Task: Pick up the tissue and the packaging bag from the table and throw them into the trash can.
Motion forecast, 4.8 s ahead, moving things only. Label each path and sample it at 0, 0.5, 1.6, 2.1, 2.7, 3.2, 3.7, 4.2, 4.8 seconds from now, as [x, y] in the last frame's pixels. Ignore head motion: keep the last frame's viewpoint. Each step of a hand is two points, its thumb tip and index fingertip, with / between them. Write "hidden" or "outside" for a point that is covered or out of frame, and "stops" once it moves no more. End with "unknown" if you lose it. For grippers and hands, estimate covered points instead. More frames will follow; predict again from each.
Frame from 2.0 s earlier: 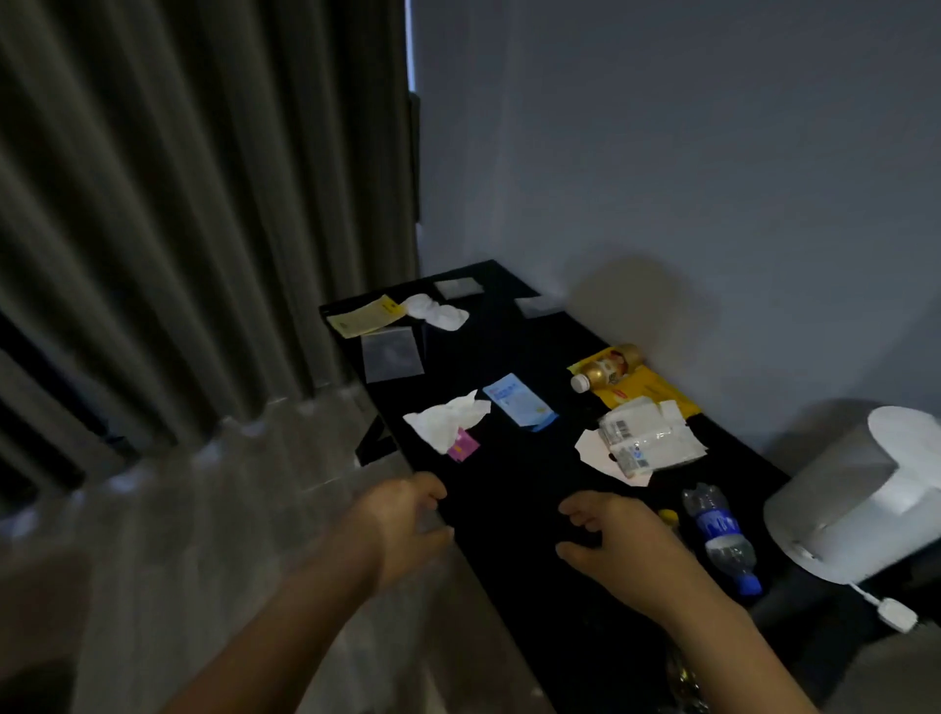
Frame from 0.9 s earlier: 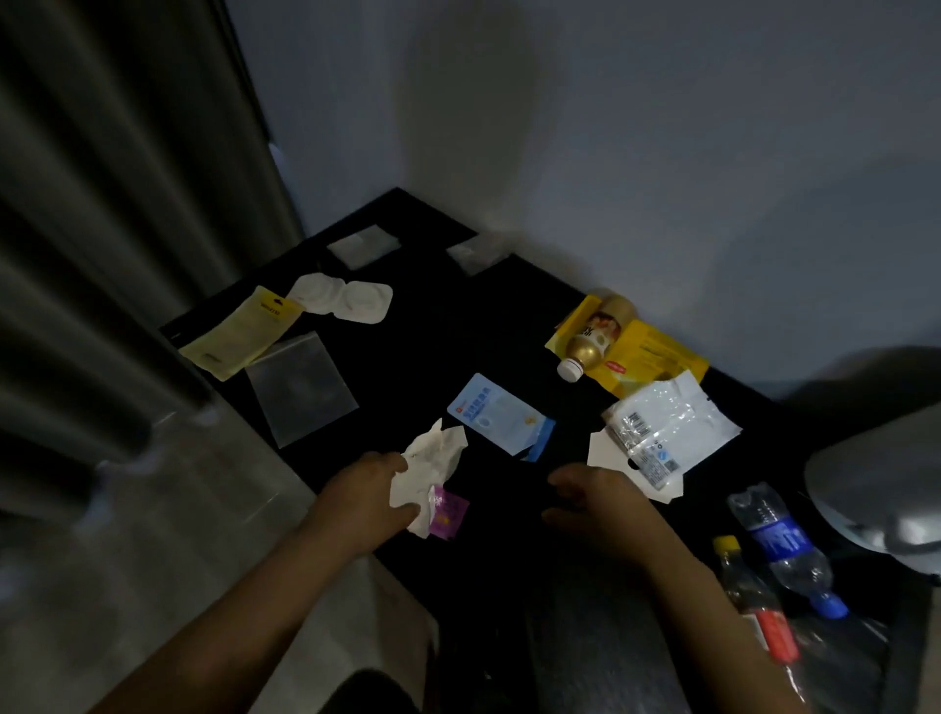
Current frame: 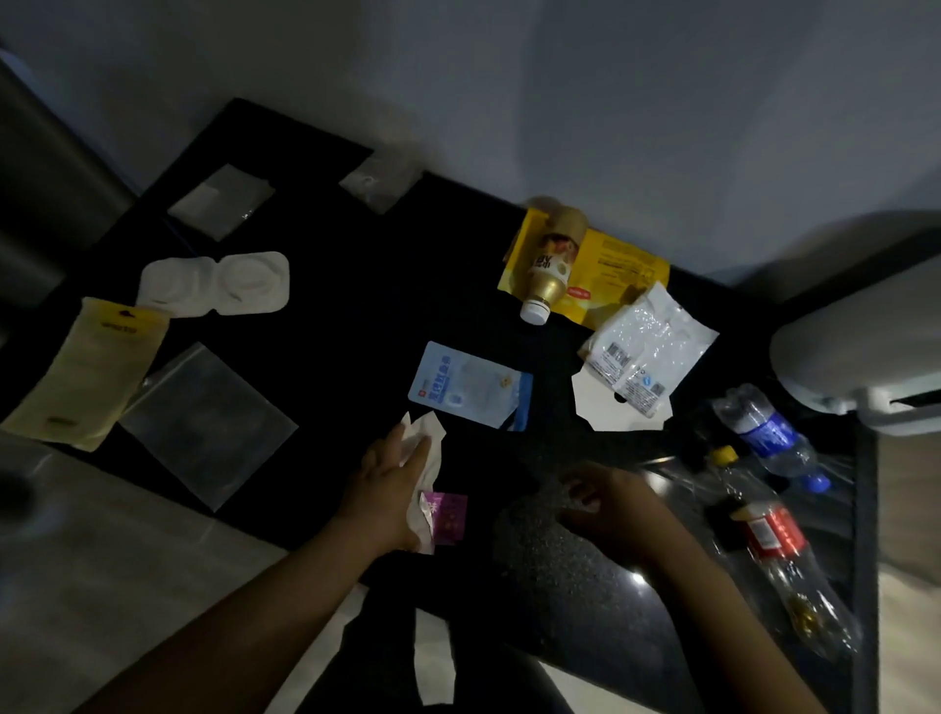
crumpled white tissue: [425, 459] [450, 455] [428, 517] [428, 517] [447, 495] [496, 506] [468, 478] [464, 421] [441, 461]
small pink packet: [445, 517] [445, 517] [445, 517] [445, 517] [445, 517] [445, 517] [487, 452] [477, 433] [467, 410]
blue packaging pouch: [470, 387] [470, 387] [470, 387] [470, 387] [470, 387] [470, 387] [470, 387] [490, 389] [483, 395]
white packaging bag with card: [647, 353] [647, 353] [631, 384] [625, 438] stops
left hand: [422, 540]/[426, 430] [445, 501]/[453, 432] [481, 458]/[478, 383] [490, 478]/[490, 397] [459, 488]/[440, 434] [502, 511]/[506, 463] [490, 456]/[481, 442] [473, 415]/[484, 342] [472, 419]/[463, 394]
right hand: [554, 511]/[552, 483] [569, 497]/[569, 475] [558, 464]/[609, 389] [545, 511]/[603, 443] [542, 513]/[605, 450] [545, 518]/[605, 451] [549, 527]/[608, 457] [562, 521]/[630, 440] [579, 489]/[606, 452]

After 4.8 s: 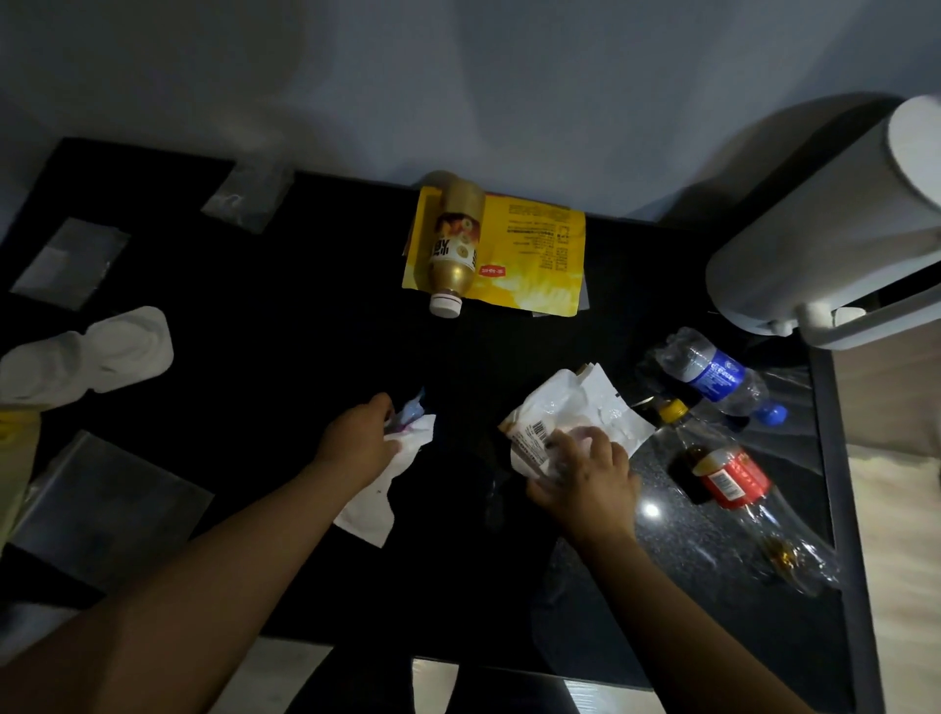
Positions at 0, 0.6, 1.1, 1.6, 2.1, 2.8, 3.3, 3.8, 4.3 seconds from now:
crumpled white tissue: [378, 493] [370, 497] [538, 612] outside outside outside hidden outside outside
small pink packet: [400, 427] [378, 418] [593, 497] outside hidden hidden hidden outside outside
blue packaging pouch: [410, 409] [403, 398] [642, 480] hidden hidden hidden hidden hidden outside
white packaging bag with card: [573, 418] [565, 427] outside hidden hidden hidden hidden hidden outside
left hand: [401, 439]/[388, 413] [390, 433]/[379, 405] [590, 533]/[588, 479] outside unknown
right hand: [532, 484]/[553, 436] [557, 455]/[553, 472] outside unknown

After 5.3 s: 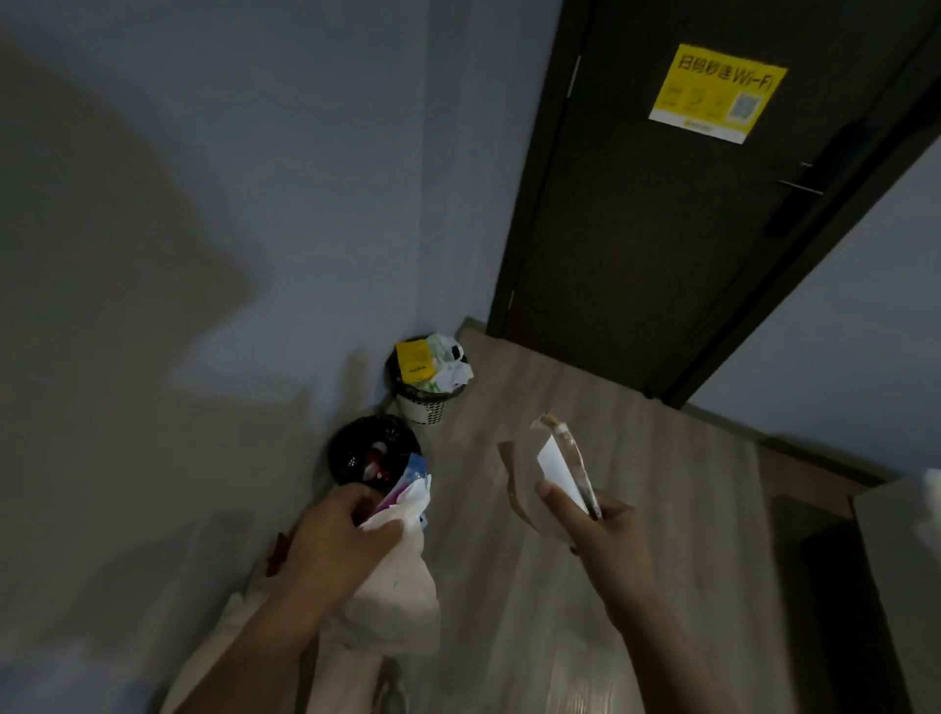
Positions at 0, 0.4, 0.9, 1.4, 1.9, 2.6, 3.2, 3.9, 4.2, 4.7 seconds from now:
crumpled white tissue: [397, 581] [401, 449] [462, 327] [454, 302] [429, 290] [431, 361] [425, 375] stops
small pink packet: [393, 496] [393, 392] [447, 292] [440, 275] hidden hidden hidden hidden hidden hidden
blue packaging pouch: [415, 470] [415, 366] [462, 273] [452, 258] [429, 255] [421, 331] [422, 347] [420, 354] stops
white packaging bag with card: [547, 471] [514, 349] [543, 262] [516, 247] [471, 239] [455, 306] [443, 339] [437, 347] [441, 325] [441, 325]
left hand: [402, 520]/[387, 521] [409, 400]/[399, 401] [459, 298]/[449, 303] [449, 278]/[437, 287] [425, 267]/[416, 276] [421, 346]/[414, 350] [416, 365]/[408, 364] [409, 361]/[404, 363] [418, 340]/[414, 345] [431, 282]/[420, 285]
right hand: [540, 490]/[537, 500] [507, 368]/[508, 374] [540, 277]/[546, 279] [513, 258]/[517, 264] [468, 250]/[472, 254] [453, 312]/[457, 317] [441, 345]/[445, 346] [440, 357]/[441, 355] [452, 332]/[450, 331] [456, 263]/[447, 263]

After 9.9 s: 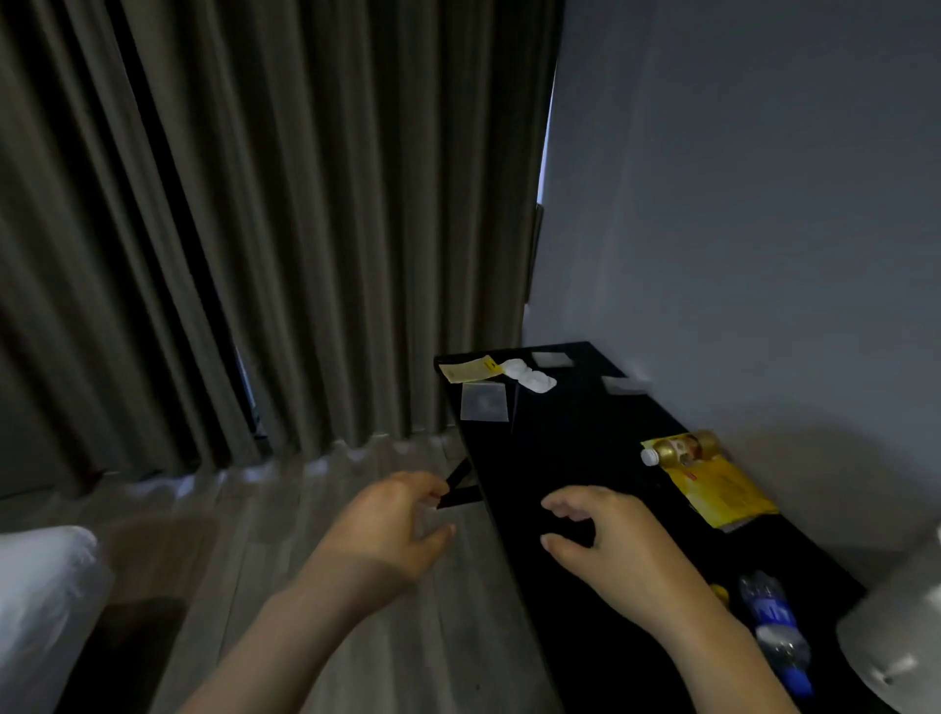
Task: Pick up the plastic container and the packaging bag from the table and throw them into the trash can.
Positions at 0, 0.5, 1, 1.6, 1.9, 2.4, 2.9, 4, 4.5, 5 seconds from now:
small whitish plastic bag: [551, 359] [551, 359] [551, 359] [551, 359] [551, 359] [551, 359] [551, 359] [555, 363] [555, 360] [545, 339]
small clear plastic wrapper: [623, 386] [623, 386] [623, 386] [623, 386] [623, 386] [623, 386] [623, 386] [593, 374] [559, 364] [546, 346]
left hand: [456, 519]/[456, 480] [435, 414]/[438, 394] [418, 364]/[424, 355] [453, 331]/[455, 325] [478, 329]/[480, 325] [504, 321]/[510, 321] [528, 332]/[531, 333] [542, 363]/[546, 355] [553, 352]/[546, 353] [539, 334]/[539, 339]
right hand: [539, 535]/[534, 493] [498, 419]/[499, 401] [463, 379]/[472, 369] [500, 343]/[506, 339] [520, 343]/[527, 340] [536, 346]/[546, 346] [553, 355]/[564, 356] [597, 372]/[605, 372] [563, 365]/[568, 364] [555, 361]/[565, 360]

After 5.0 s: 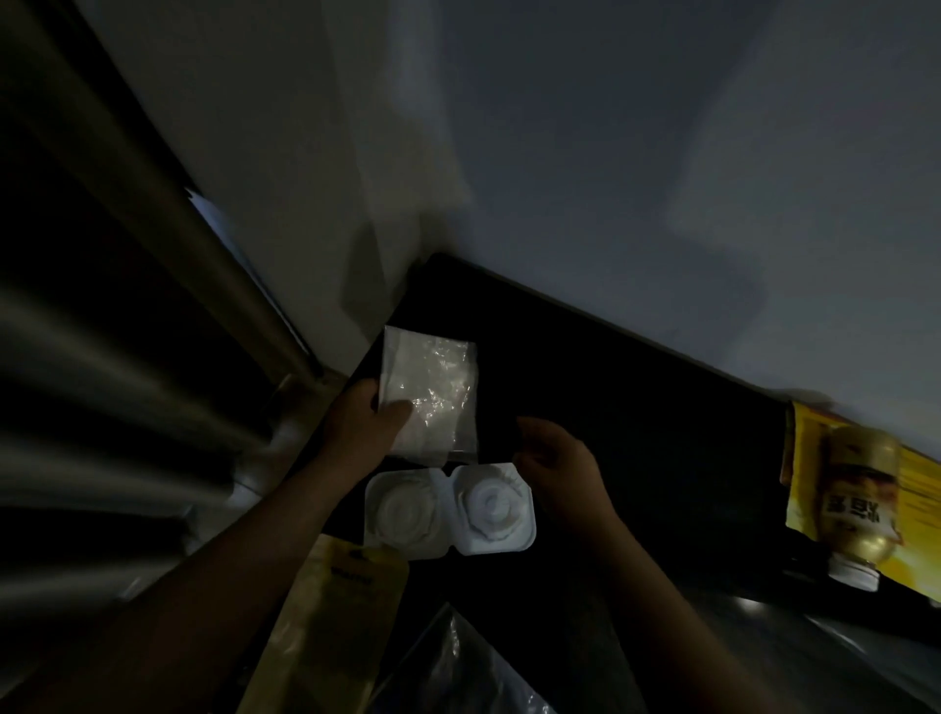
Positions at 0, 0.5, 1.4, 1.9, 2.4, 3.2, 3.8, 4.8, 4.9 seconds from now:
small whitish plastic bag: [428, 392] [435, 470] [452, 492] [395, 453] [264, 555] [217, 548] [139, 581] [239, 570] [295, 556]
small clear plastic wrapper: [443, 405] [450, 463] [456, 508] [412, 460] [289, 550] [248, 543] [176, 575] [276, 575] [334, 564]
white two-cup plastic container: [450, 511] [450, 511] [486, 509] [377, 481] [249, 604] [207, 596] [135, 634] [229, 616] [276, 605]
clear zip bag: [459, 671] [459, 671] [459, 671] [459, 671] outside [447, 626] [327, 653] [410, 584] [480, 589]
pale yellow packaging pouch: [329, 626] [329, 626] [329, 626] [329, 626] [329, 626] [329, 626] [339, 643] [441, 674] [496, 693]
left hand: [413, 399]/[406, 393] [433, 492]/[389, 418] [459, 529]/[424, 420] [407, 487]/[339, 410] [281, 602]/[192, 527] [237, 598]/[156, 532] [163, 629]/[70, 575] [253, 640]/[184, 545] [318, 622]/[233, 521]
right hand: [518, 457]/[521, 419] [541, 550]/[545, 514] [561, 594]/[576, 543] [512, 631]/[523, 582] [445, 669]/[472, 626] [450, 603]/[452, 614] [303, 662]/[374, 549] [427, 643]/[425, 619] [499, 666]/[497, 650]

